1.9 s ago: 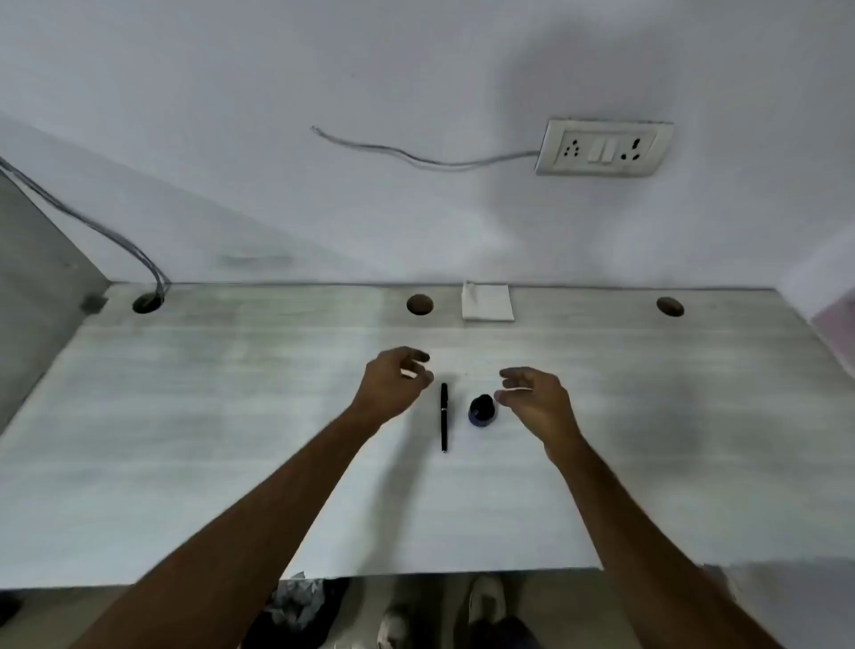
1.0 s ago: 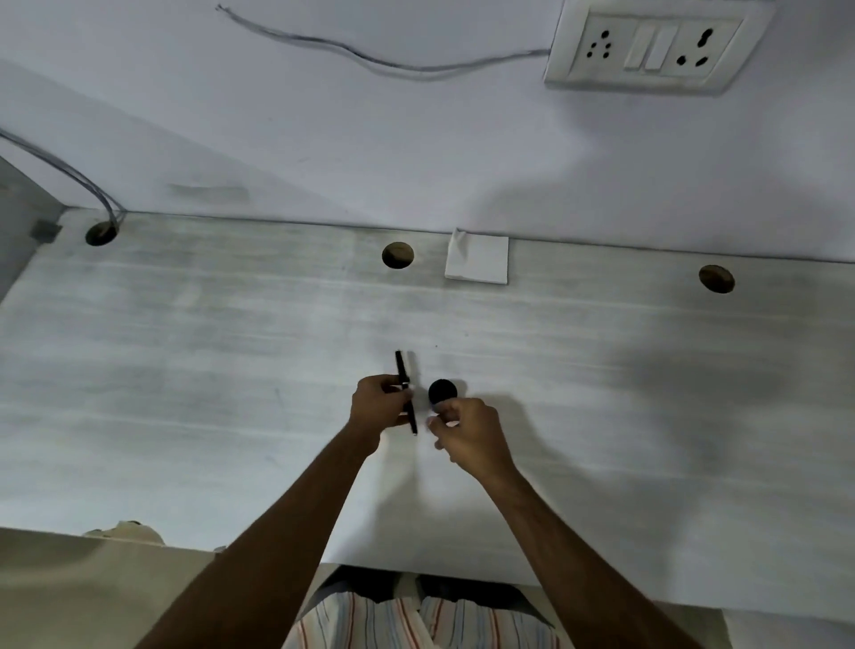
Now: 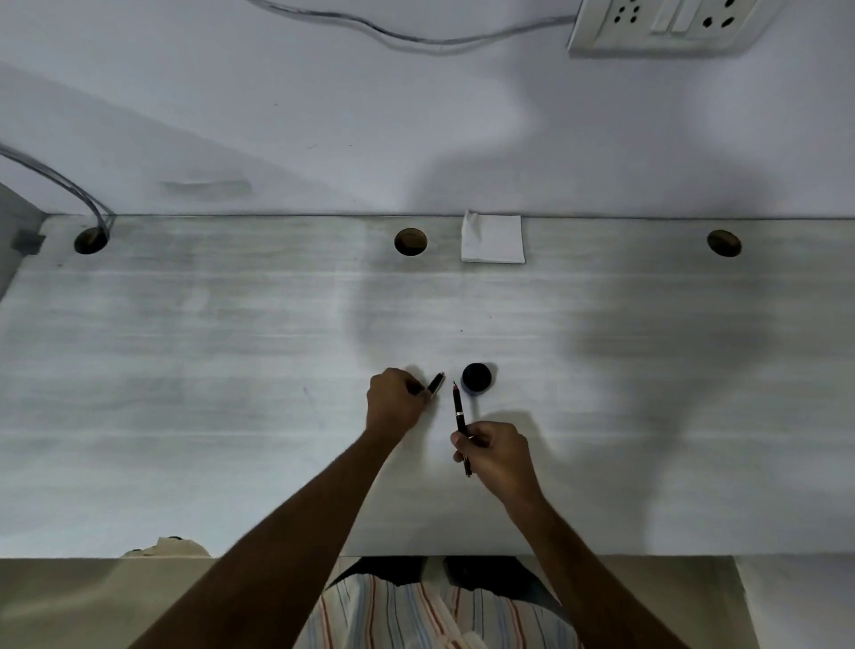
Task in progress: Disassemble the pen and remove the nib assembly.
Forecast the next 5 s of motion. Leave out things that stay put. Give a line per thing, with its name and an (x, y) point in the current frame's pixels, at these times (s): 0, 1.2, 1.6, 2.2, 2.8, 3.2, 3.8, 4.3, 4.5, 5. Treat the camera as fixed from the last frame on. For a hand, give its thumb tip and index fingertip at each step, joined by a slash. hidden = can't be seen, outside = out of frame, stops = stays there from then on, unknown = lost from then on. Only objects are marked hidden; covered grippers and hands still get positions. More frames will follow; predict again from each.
black pen barrel: (465, 447) (442, 450) (455, 450) (459, 445) (477, 460) (477, 457) (470, 428) (479, 394) stops
black pen nib section: (457, 397) (437, 413) (441, 404) (436, 407) (430, 405) stops
left hand: (425, 393)/(421, 396) (444, 397)/(449, 409) (440, 397)/(446, 403) (449, 400)/(443, 408) (432, 408)/(435, 408) (432, 405)/(422, 411) (438, 410)/(445, 409) (454, 421)/(460, 408) (457, 422)/(461, 409) (457, 420)/(465, 415)
right hand: (457, 433)/(455, 441) (440, 433)/(433, 436) (436, 434)/(441, 430) (439, 445)/(449, 445) (461, 452)/(470, 456) (460, 449)/(470, 453) (453, 427)/(455, 424) (472, 393)/(475, 391) (475, 387)/(476, 391) (479, 389)/(478, 398)

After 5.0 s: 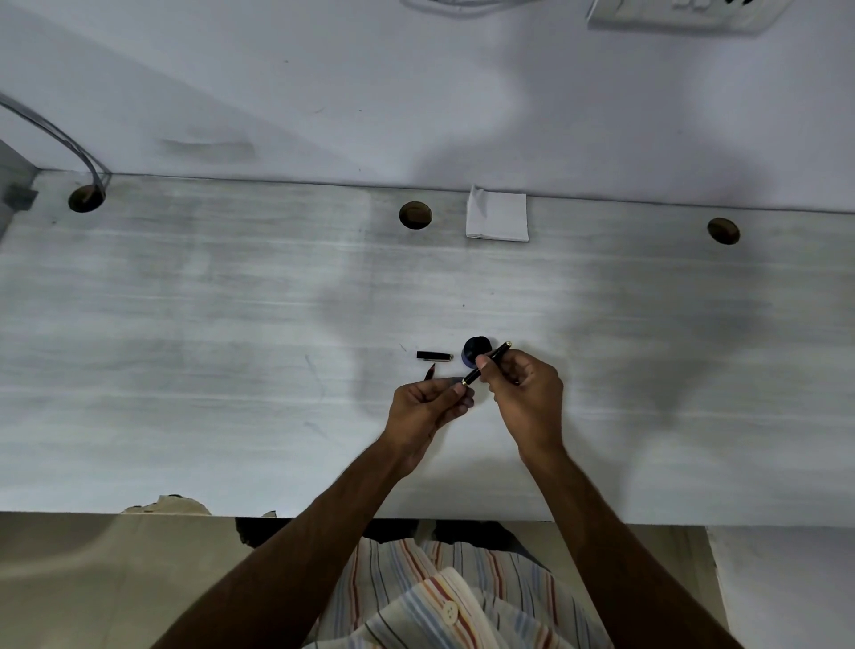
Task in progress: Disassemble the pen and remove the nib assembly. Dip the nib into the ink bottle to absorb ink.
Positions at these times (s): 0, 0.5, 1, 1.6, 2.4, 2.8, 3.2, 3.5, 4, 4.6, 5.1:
black pen barrel: (486, 364) (489, 364) (495, 360) (457, 398) (453, 389) stops
ink converter with red plunger: hidden (457, 386) (454, 375) (450, 357) (425, 377) (500, 347) (498, 333) stops
left hand: (459, 389)/(467, 384) (457, 389)/(464, 388) (457, 386)/(460, 373) (445, 358)/(451, 361) (424, 367)/(427, 369) (467, 345)/(454, 331) (479, 336)/(473, 333) (472, 338)/(472, 339) (468, 356)/(459, 343) (476, 350)/(470, 341) (487, 331)/(476, 343)
right hand: (483, 357)/(482, 367) (485, 357)/(484, 368) (493, 356)/(488, 364) (452, 402)/(458, 389) (451, 379)/(452, 379) (500, 360)/(499, 344) (477, 364)/(482, 351) (480, 362)/(483, 360) (468, 358)/(476, 351) (474, 362)/(479, 359) (483, 362)/(494, 364)

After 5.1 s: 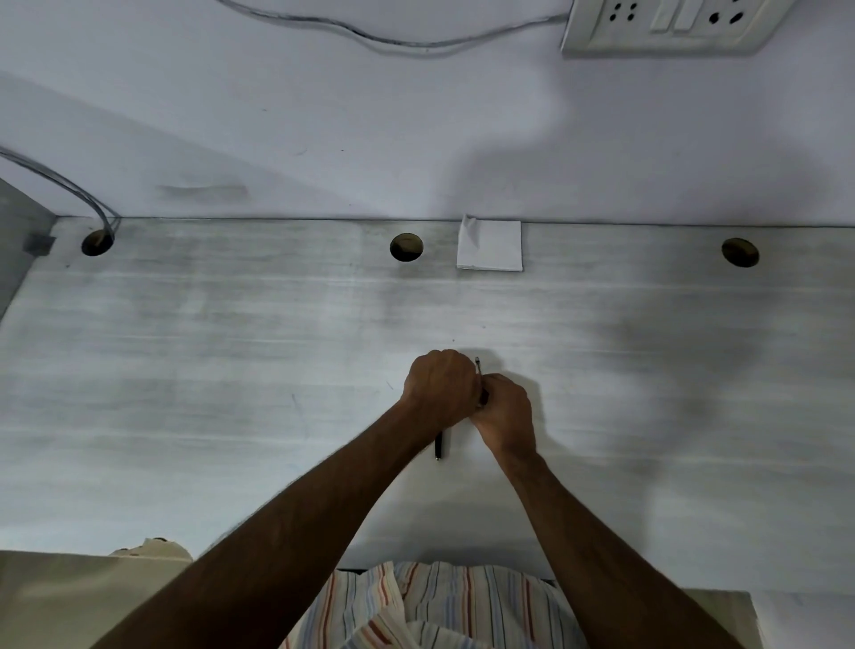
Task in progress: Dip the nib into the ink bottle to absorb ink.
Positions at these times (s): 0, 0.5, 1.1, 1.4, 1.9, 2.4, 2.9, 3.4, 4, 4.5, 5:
ink converter with red plunger: (480, 376) (513, 395) (540, 426) (522, 409) (487, 401) (479, 394) (476, 388) stops
round black ink bottle cap: (456, 407) (444, 422) (496, 424) (509, 412) hidden hidden hidden hidden hidden hidden hidden
left hand: (468, 373)/(455, 387) (461, 435)/(455, 416) (498, 439)/(488, 421) (494, 415)/(503, 420) (477, 399)/(483, 404) (474, 393)/(480, 397) (474, 393)/(481, 393) stops
right hand: (468, 403)/(475, 408) (493, 419)/(503, 392) (530, 441)/(530, 418) (528, 425)/(525, 417) (486, 404)/(483, 399) (477, 393)/(473, 394) (475, 387)/(478, 389) (473, 381)/(483, 393) stops

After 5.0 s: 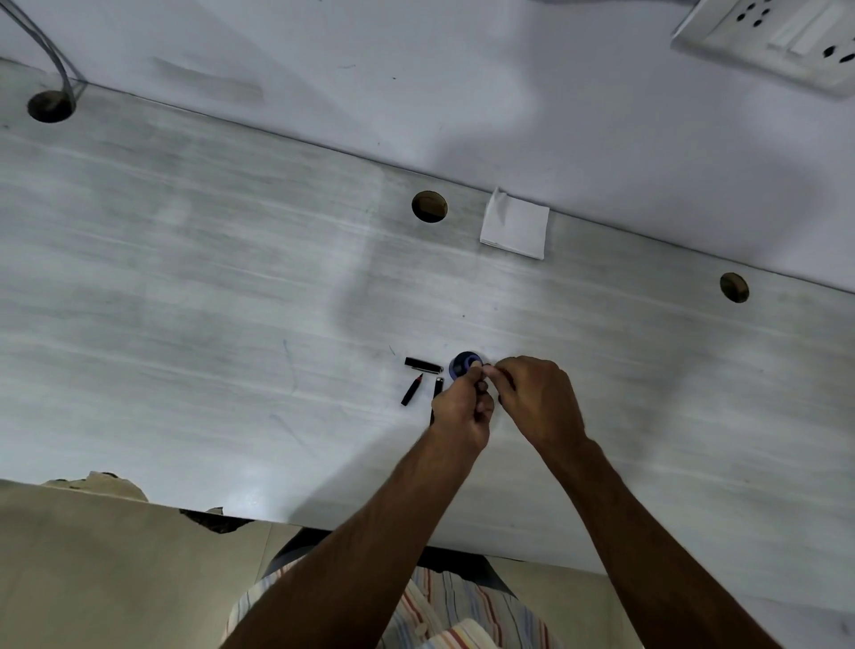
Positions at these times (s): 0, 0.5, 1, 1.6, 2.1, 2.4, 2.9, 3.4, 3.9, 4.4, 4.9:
ink converter with red plunger: (486, 369) (494, 368) (488, 366) (485, 367) (486, 369) (489, 371) (496, 378) (499, 380) (495, 391) (471, 377) (451, 361)
left hand: (483, 371)/(488, 373) (492, 392)/(502, 389) (486, 371)/(494, 374) (483, 373)/(489, 374) (484, 374)/(491, 376) (481, 375)/(494, 382) (490, 378)/(496, 387) (490, 377)/(492, 389) (455, 398)/(460, 405) (445, 384)/(448, 386) (444, 361)/(448, 365)
right hand: (489, 362)/(496, 379) (506, 373)/(501, 362) (498, 364)/(490, 365) (487, 365)/(490, 367) (492, 362)/(496, 376) (498, 370)/(492, 372) (503, 385)/(499, 379) (499, 385)/(500, 384) (499, 396)/(496, 394) (475, 394)/(475, 388) (454, 385)/(455, 372)

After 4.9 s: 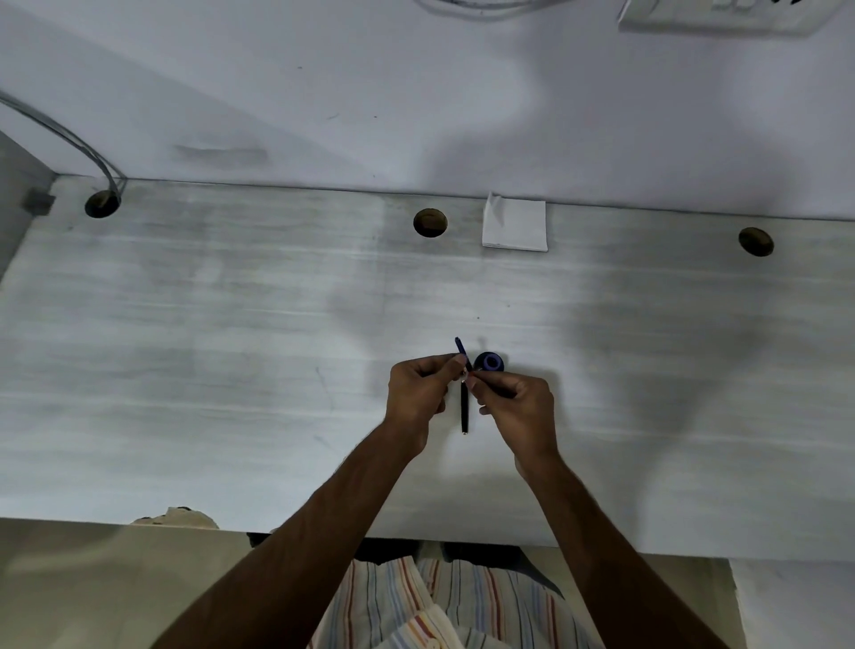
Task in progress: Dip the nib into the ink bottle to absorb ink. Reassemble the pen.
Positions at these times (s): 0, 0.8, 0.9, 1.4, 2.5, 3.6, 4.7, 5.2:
black pen barrel: (465, 407) (457, 397) (453, 398) (455, 392) (464, 383) (485, 395) (488, 389) (498, 382)
black pen nib section: (439, 395) (439, 395) (439, 395) (439, 395) (439, 395) (441, 395) (450, 351) (444, 348)
ink converter with red plunger: (466, 359) (415, 352) (425, 341) (437, 347) (457, 359) (475, 376) hidden hidden
left hand: (460, 360)/(465, 363) (418, 349)/(419, 353) (425, 342)/(426, 344) (437, 348)/(439, 348) (448, 359)/(451, 346) (446, 380)/(430, 374) (446, 349)/(446, 340) (448, 350)/(447, 347)
right hand: (472, 380)/(471, 368) (453, 402)/(459, 400) (450, 403)/(453, 399) (452, 393)/(456, 385) (457, 380)/(464, 368) (480, 397)/(482, 390) (479, 390)/(484, 381) (486, 384)/(490, 373)

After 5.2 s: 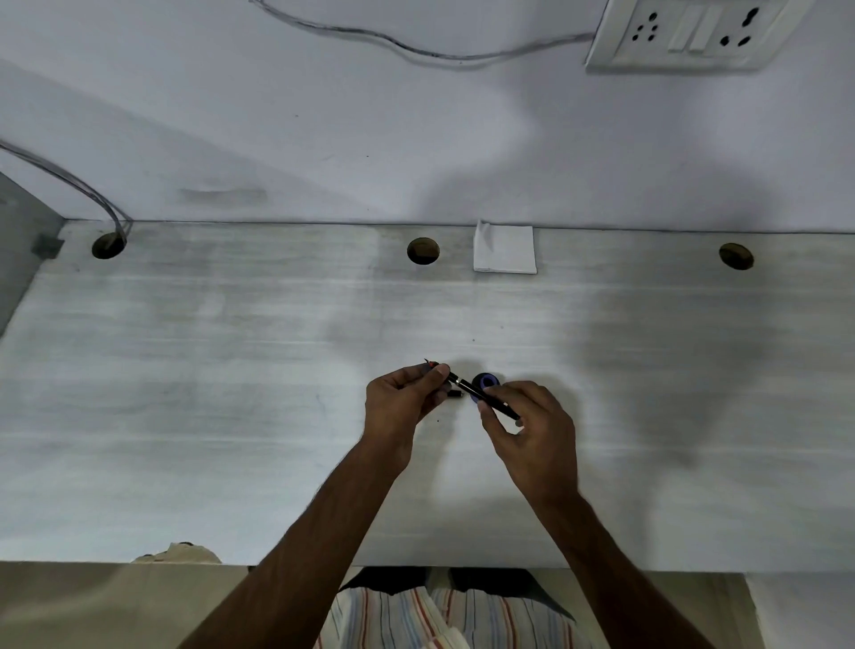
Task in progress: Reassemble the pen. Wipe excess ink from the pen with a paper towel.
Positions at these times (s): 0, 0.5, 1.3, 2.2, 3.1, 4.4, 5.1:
black pen barrel: (493, 401) (483, 394) (488, 396) (472, 345) (439, 322) (470, 310) (476, 356)
black pen nib section: (441, 371) (446, 366) (448, 361) (440, 308) (414, 293) (450, 272) (463, 307)
white paper towel: (505, 249) (505, 249) (505, 249) (505, 249) (505, 239) (477, 267) (473, 346)
left hand: (444, 372)/(443, 369) (445, 373)/(445, 363) (447, 363)/(453, 362) (458, 318)/(472, 329) (430, 298)/(441, 306) (470, 285)/(480, 287) (423, 321)/(447, 312)
right hand: (482, 403)/(486, 393) (491, 382)/(476, 397) (479, 386)/(474, 386) (504, 309)/(483, 341) (493, 261)/(489, 264) (487, 280)/(485, 272) (474, 355)/(475, 342)

